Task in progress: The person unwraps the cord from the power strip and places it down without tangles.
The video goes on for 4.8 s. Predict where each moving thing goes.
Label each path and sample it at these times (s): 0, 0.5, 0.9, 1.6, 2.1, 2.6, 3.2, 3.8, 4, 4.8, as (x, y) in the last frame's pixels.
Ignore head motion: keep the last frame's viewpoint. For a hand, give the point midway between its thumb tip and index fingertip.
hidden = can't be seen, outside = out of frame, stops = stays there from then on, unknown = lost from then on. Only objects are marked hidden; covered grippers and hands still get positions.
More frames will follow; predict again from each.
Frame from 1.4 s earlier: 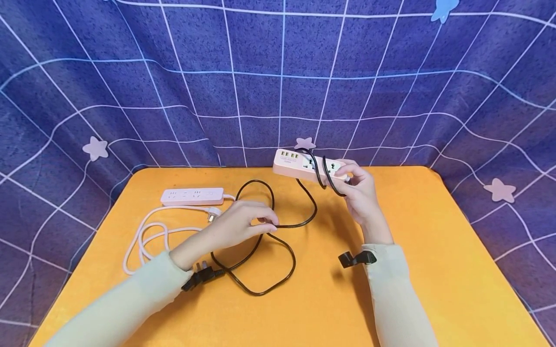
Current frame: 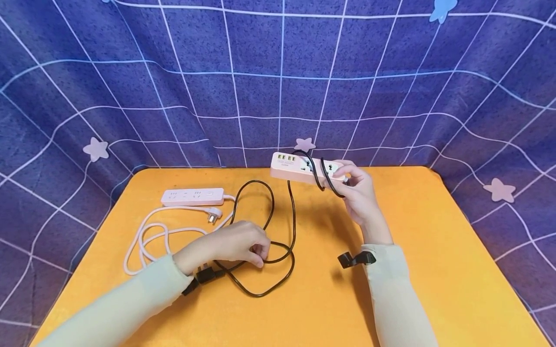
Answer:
left hand: (257, 264) (257, 247) (267, 214) (285, 210) (282, 205) (267, 183) (255, 158) (258, 162) (257, 170) (261, 205)

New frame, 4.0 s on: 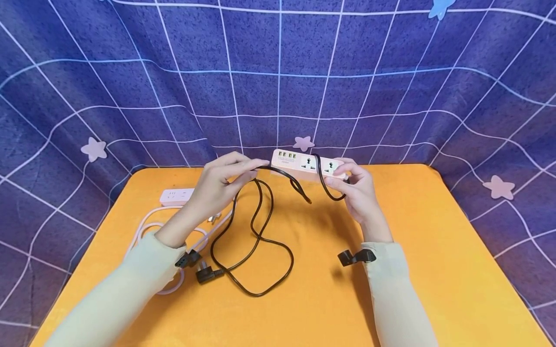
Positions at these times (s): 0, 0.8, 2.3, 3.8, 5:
left hand: (255, 169) (259, 204) (283, 270) (306, 228) (313, 200)

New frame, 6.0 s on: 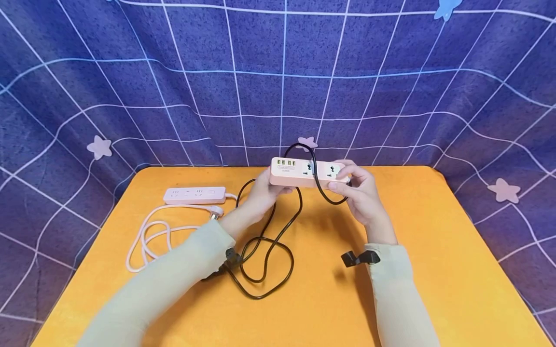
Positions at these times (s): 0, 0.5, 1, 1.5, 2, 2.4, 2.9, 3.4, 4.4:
pink and white power strip with black cord: (309, 173) (313, 175) (318, 175) (320, 174) (320, 173) (323, 171) (327, 176) (324, 181) (323, 185)
left hand: (284, 175) (272, 160) (272, 155) (271, 163) (275, 180) (283, 200) (296, 226) (298, 245) (306, 247)
right hand: (329, 183) (330, 185) (335, 185) (335, 184) (337, 183) (340, 180) (340, 180) (335, 183) (333, 186)

